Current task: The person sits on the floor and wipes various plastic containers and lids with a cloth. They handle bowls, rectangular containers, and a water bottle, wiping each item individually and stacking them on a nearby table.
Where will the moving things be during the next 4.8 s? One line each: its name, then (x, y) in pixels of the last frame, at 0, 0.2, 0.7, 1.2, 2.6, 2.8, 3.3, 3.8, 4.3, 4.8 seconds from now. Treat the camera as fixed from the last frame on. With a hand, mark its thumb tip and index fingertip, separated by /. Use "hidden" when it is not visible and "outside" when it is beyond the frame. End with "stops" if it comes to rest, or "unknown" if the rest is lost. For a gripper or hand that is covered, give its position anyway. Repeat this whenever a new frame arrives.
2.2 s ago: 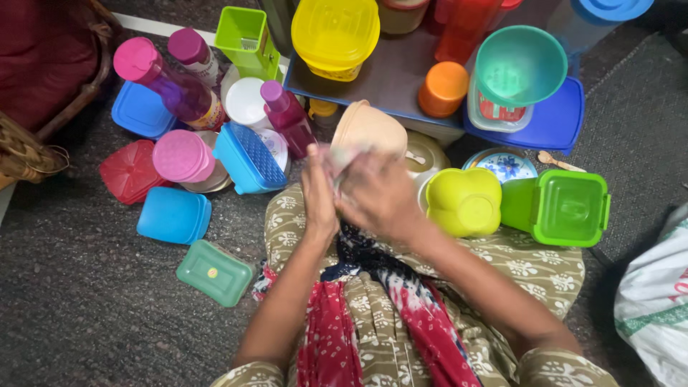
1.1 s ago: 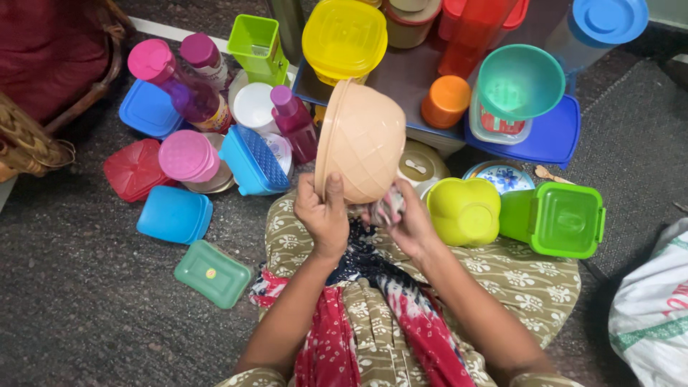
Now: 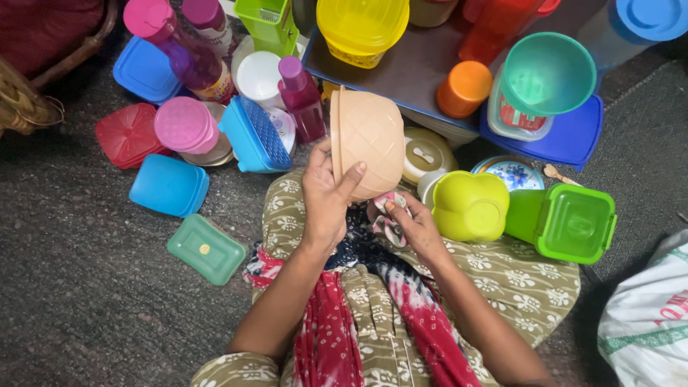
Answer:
peach plastic bowl: (368, 143) (360, 141) (317, 138) (283, 152) (301, 227) stops
pink checked cloth: (389, 217) (390, 220) (359, 229) (359, 229) (444, 177) (370, 163) (412, 229) (418, 187) (468, 153) (351, 171)
white fruit-print lid with peach handles: hidden hidden (381, 147) (357, 145) (346, 177) (364, 190) (385, 173) (367, 110) (328, 136) (355, 182)
left hand: (363, 164)/(344, 137) (350, 156)/(336, 137) (265, 154)/(267, 150) (300, 203)/(291, 185) (276, 179)/(293, 171) (309, 181)/(328, 177) (364, 193)/(358, 183) (378, 152)/(377, 144) (302, 164)/(298, 151) (313, 166)/(309, 167)
right hand: (389, 204)/(380, 198) (389, 205)/(380, 203) (389, 169)/(398, 159) (382, 154)/(383, 152) (449, 209)/(456, 191) (375, 192)/(383, 156) (426, 252)/(409, 226) (441, 199)/(445, 179) (438, 169)/(435, 162) (355, 221)/(351, 168)

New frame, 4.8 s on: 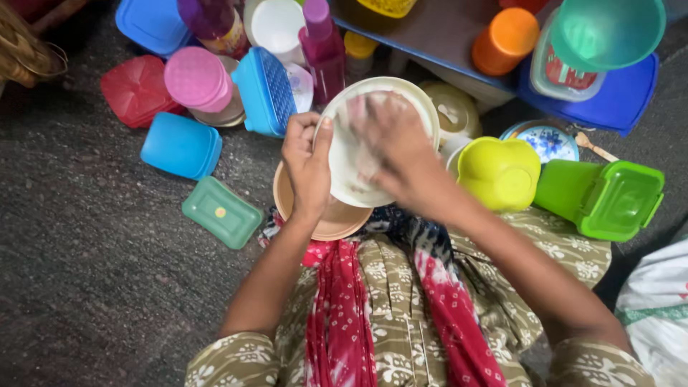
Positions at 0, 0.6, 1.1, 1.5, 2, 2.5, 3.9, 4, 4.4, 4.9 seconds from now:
pink checked cloth: (371, 124) (409, 136) (425, 122) (440, 110) (440, 110) (440, 110) (427, 154) (430, 152) (417, 151) (433, 124)
white fruit-print lid with peach handles: (371, 142) (355, 109) (390, 142) (361, 161) (365, 153) (364, 141) (384, 153) (387, 156) (376, 146) (394, 170)
left hand: (326, 122)/(322, 122) (332, 136)/(326, 127) (317, 250)/(312, 245) (291, 319)/(295, 312) (287, 330)/(282, 328) (335, 155)/(326, 131) (330, 130)/(357, 124) (333, 135)/(359, 128) (322, 129)/(348, 123) (348, 145)/(369, 142)
right hand: (370, 182)/(370, 122) (407, 175)/(402, 148) (434, 127)/(421, 112) (400, 136)/(384, 124) (406, 127)/(390, 113) (425, 120)/(405, 100) (453, 139)/(473, 97) (432, 141)/(457, 102) (391, 198)/(400, 164) (415, 137)/(419, 98)

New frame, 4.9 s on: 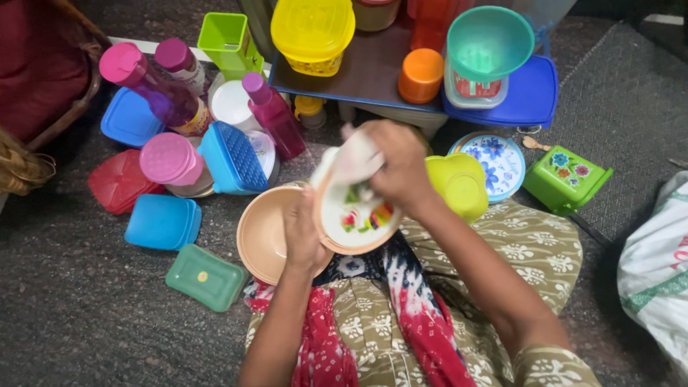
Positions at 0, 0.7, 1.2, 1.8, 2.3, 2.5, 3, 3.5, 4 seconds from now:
peach plastic bowl: (274, 233) (274, 233) (281, 223) (277, 219) (283, 223) (283, 226) (282, 232) (294, 225) (301, 220)
pink checked cloth: (358, 159) (369, 203) (354, 207) (342, 206) (361, 207) (341, 210) (357, 201) stops
white fruit-print lid with peach handles: (355, 204) (278, 229) (280, 221) (272, 226) (271, 231) (274, 233) (280, 241) (296, 246) (300, 229)
left hand: (308, 191)/(328, 184) (245, 233)/(240, 228) (261, 232)/(242, 217) (255, 238)/(245, 228) (248, 237)/(240, 229) (251, 240)/(241, 233) (267, 259)/(245, 251) (306, 268)/(288, 239) (279, 264)/(262, 243)
right hand: (359, 172)/(354, 140) (356, 213)/(357, 206) (339, 229)/(339, 215) (322, 236)/(324, 214) (377, 240)/(368, 210) (344, 232)/(350, 197) (323, 245)/(323, 219) (337, 258)/(329, 226) (341, 221)/(341, 205)

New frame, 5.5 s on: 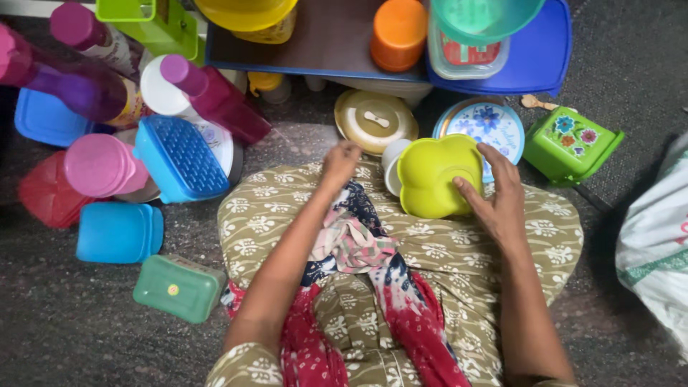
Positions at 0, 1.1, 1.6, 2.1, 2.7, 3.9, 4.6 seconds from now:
lime flower-shaped bowl: (440, 175) (331, 200) (318, 173) (316, 181) (284, 169) stops
small white plastic cup: (394, 163) (401, 187) stops
round blue floral container: (482, 133) (482, 133) (476, 155) (480, 162) (490, 144) stops
teal translucent bowl: (486, 13) (486, 13) (486, 13) (486, 13) (486, 13) (486, 13) (306, 122)
clear container with red label: (469, 54) (469, 54) (469, 54) (469, 54) (469, 54) (469, 54) (389, 111)
left hand: (359, 146)/(357, 146) (285, 196)/(300, 187) (274, 166)/(286, 167) (293, 192)/(274, 178) (238, 311)/(227, 305) (451, 64)/(434, 3) (304, 166)/(292, 153)
right hand: (458, 181)/(481, 148) (398, 197)/(407, 167) (494, 139)/(522, 137) (494, 140)/(514, 125) (544, 108)/(566, 105) (486, 102)/(525, 64) (439, 132)/(442, 109)

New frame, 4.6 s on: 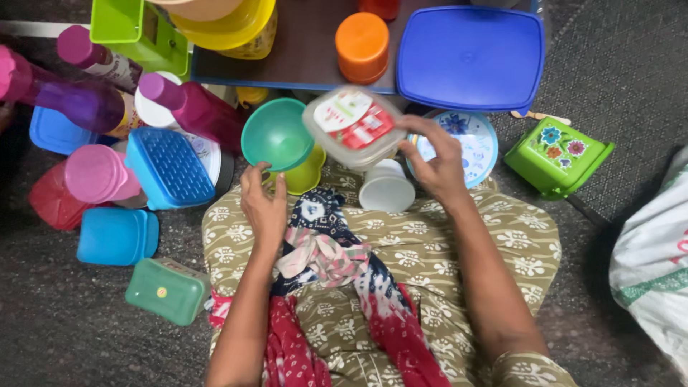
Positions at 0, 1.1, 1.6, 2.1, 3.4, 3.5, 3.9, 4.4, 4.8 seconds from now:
teal translucent bowl: (278, 134) (258, 131) stops
clear container with red label: (353, 124) hidden hidden (334, 162) stops
dark blue lunch box lid: (470, 58) (373, 157) (325, 190) (299, 218) (289, 217) (295, 212) (298, 215) (161, 217) (157, 224)
dark blue lunch box base: hidden (369, 177) (313, 206) (287, 231) hidden hidden (298, 269) (281, 227) (224, 237)
left hand: (281, 175)/(269, 163) (298, 161)/(310, 150) (281, 218)/(269, 186) (269, 261)/(244, 242) (211, 264)/(195, 239) (233, 263)/(208, 237) (298, 281)/(271, 240) (179, 267)/(176, 256) (129, 283)/(147, 251)
right hand: (401, 143)/(402, 122) (382, 212)/(379, 206) (374, 190)/(388, 171) (330, 201)/(351, 186) (334, 205)/(334, 177) (342, 199)/(341, 171) (323, 215)/(328, 188) (330, 269)/(318, 251) (329, 254)/(345, 224)

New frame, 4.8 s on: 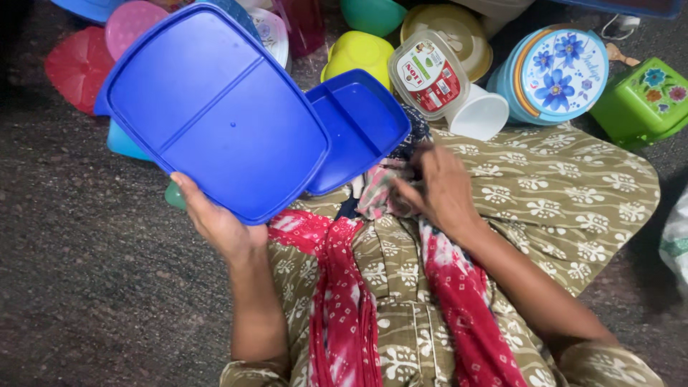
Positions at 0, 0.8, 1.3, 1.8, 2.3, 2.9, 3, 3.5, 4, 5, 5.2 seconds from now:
pink checked cloth: (385, 188) (421, 103) (369, 131) (365, 53) (372, 51) (342, 139) (354, 125) (333, 109) (342, 38) (441, 101) (526, 146)
dark blue lunch box lid: (217, 114) (363, 113) (359, 105) (360, 128) (359, 127) (358, 116) (356, 124) (358, 124) (359, 130) (379, 88) (428, 116)
left hand: (174, 183)/(186, 150) (329, 129)/(335, 118) (302, 127)/(328, 131) (314, 134)/(329, 137) (312, 128)/(325, 136) (307, 131)/(322, 137) (308, 127)/(319, 136) (307, 128)/(321, 132) (310, 129)/(320, 140) (307, 117)/(317, 106) (357, 132)/(350, 102)
right hand: (389, 185)/(411, 156) (442, 110)/(446, 92) (340, 182)/(324, 155) (359, 88)/(359, 70) (381, 88)/(366, 75) (370, 106)/(361, 82) (382, 89)/(376, 64) (337, 123)/(320, 102) (341, 88)/(331, 54) (439, 138)/(449, 105) (507, 109)/(508, 79)

